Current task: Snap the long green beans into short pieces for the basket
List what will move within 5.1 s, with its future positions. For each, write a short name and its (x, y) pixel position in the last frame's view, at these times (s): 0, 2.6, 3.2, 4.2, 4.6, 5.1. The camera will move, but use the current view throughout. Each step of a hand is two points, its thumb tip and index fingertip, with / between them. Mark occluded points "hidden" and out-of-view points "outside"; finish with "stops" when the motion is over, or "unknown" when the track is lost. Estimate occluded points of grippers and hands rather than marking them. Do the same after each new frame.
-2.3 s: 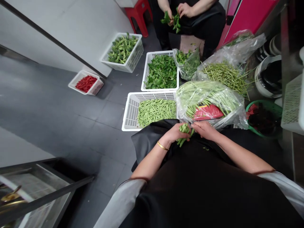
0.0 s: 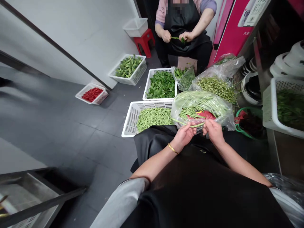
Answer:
bunch of green bean pieces: hidden hidden hidden (192, 122) (193, 123) (194, 132)
long green bean: hidden hidden hidden (201, 124) (200, 126) (201, 131)

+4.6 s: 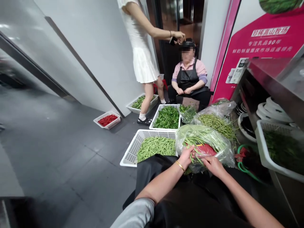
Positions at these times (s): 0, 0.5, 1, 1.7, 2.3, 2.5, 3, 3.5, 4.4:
bunch of green bean pieces: (192, 156) (193, 166) (195, 168) (186, 163) (188, 166) (188, 166) (180, 163) (183, 171) (182, 170)
long green bean: hidden hidden hidden hidden hidden hidden (195, 156) (197, 159) (189, 164)
left hand: (197, 145)/(193, 149) (198, 155)/(196, 157) (198, 157)/(197, 160) (194, 161)/(191, 161) (196, 166)/(193, 167) (195, 165)/(191, 168) (186, 162)/(184, 166) (192, 165)/(190, 166) (188, 165)/(190, 170)
right hand: (203, 158)/(206, 166) (200, 170)/(203, 178) (209, 158)/(204, 160) (189, 169)/(194, 172) (193, 159)/(194, 161) (193, 157)/(195, 158) (198, 169)/(203, 173) (201, 170)/(205, 173) (187, 160)/(190, 162)

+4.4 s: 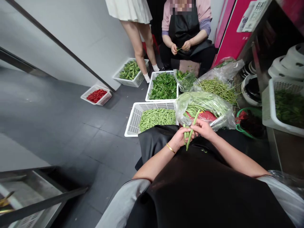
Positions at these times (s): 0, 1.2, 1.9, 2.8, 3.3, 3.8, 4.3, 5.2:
long green bean: hidden hidden hidden hidden (194, 128) (187, 122) (193, 125) (190, 125)
left hand: (192, 130)/(193, 134) (198, 135)/(192, 135) (190, 121)/(187, 127) (192, 122)/(193, 125) (198, 131)/(196, 134) (191, 126)/(191, 128) (193, 130)/(193, 128) (192, 126)/(192, 130)
right hand: (190, 125)/(193, 127) (196, 133)/(198, 136) (195, 129)/(198, 131) (201, 119)/(202, 123) (202, 134)/(203, 136) (199, 128)/(201, 132) (216, 116)/(218, 122) (197, 127)/(199, 134)

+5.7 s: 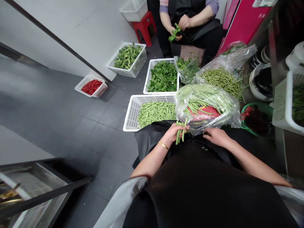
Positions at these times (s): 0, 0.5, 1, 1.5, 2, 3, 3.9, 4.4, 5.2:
bunch of green bean pieces: (180, 132) (180, 127) (182, 129) (187, 133) (189, 142) (176, 140) (188, 131) (184, 130) (181, 140)
long green bean: hidden hidden hidden (192, 127) (197, 130) (198, 134) hidden hidden hidden
long green bean: hidden hidden hidden hidden hidden hidden hidden (201, 107) (182, 128)
left hand: (187, 128)/(189, 128) (184, 119)/(184, 125) (189, 126)/(190, 123) (195, 126)/(192, 128) (197, 138)/(197, 136) (180, 124)/(179, 130) (194, 128)/(192, 126) (191, 126)/(190, 126) (184, 131)/(187, 129)
right hand: (202, 131)/(204, 133) (192, 129)/(194, 131) (208, 112)/(210, 110) (198, 137)/(200, 137) (194, 150)/(198, 156) (202, 129)/(200, 128) (201, 131)/(201, 137) (201, 111)/(203, 114) (197, 145)/(200, 145)

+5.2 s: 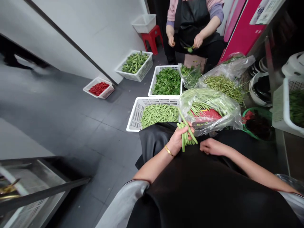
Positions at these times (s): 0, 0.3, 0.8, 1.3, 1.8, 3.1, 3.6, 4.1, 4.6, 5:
bunch of green bean pieces: (185, 136) (188, 139) (189, 137) (195, 132) (189, 128) (190, 134) (192, 141) (191, 135) (194, 139) (176, 123)
long green bean: (187, 125) (201, 128) (200, 135) hidden hidden hidden hidden hidden hidden hidden
long green bean: hidden hidden hidden hidden hidden (196, 128) (206, 127) (196, 139) hidden hidden
left hand: (189, 127)/(191, 126) (197, 135)/(197, 135) (199, 135)/(195, 133) (201, 127)/(198, 128) (199, 129)/(199, 130) (197, 127)/(195, 126) (203, 141)/(203, 139) (201, 135)/(196, 131) (204, 138)/(200, 134) (180, 116)/(180, 115)
right hand: (200, 143)/(203, 144) (208, 120)/(207, 122) (194, 137)/(197, 135) (199, 123)/(200, 129) (201, 126)/(206, 132) (201, 137)/(201, 142) (202, 134)/(200, 132) (194, 147)/(198, 146) (201, 137)/(206, 143) (202, 115)/(202, 112)

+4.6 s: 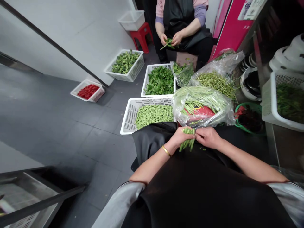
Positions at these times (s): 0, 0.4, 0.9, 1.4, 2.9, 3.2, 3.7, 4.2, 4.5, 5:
bunch of green bean pieces: (188, 138) (169, 123) (179, 131) (181, 135) (183, 139) (186, 136) (184, 136) (185, 141) (185, 134) (178, 128)
long green bean: hidden hidden hidden (197, 110) (193, 126) (195, 124) hidden hidden hidden hidden
left hand: (197, 137)/(193, 133) (172, 116)/(172, 115) (185, 124)/(183, 125) (189, 130)/(186, 128) (190, 138)/(191, 135) (189, 132)/(189, 131) (193, 134)/(188, 128) (195, 141)/(191, 135) (189, 126)/(186, 125) (186, 127)/(186, 125)
right hand: (194, 136)/(200, 141) (196, 113)/(196, 111) (201, 113)/(201, 114) (200, 115)/(201, 119) (193, 124)/(198, 130) (192, 123)/(197, 129) (186, 144)/(192, 145) (193, 135)/(198, 140) (193, 126)/(195, 130) (189, 127)/(190, 128)

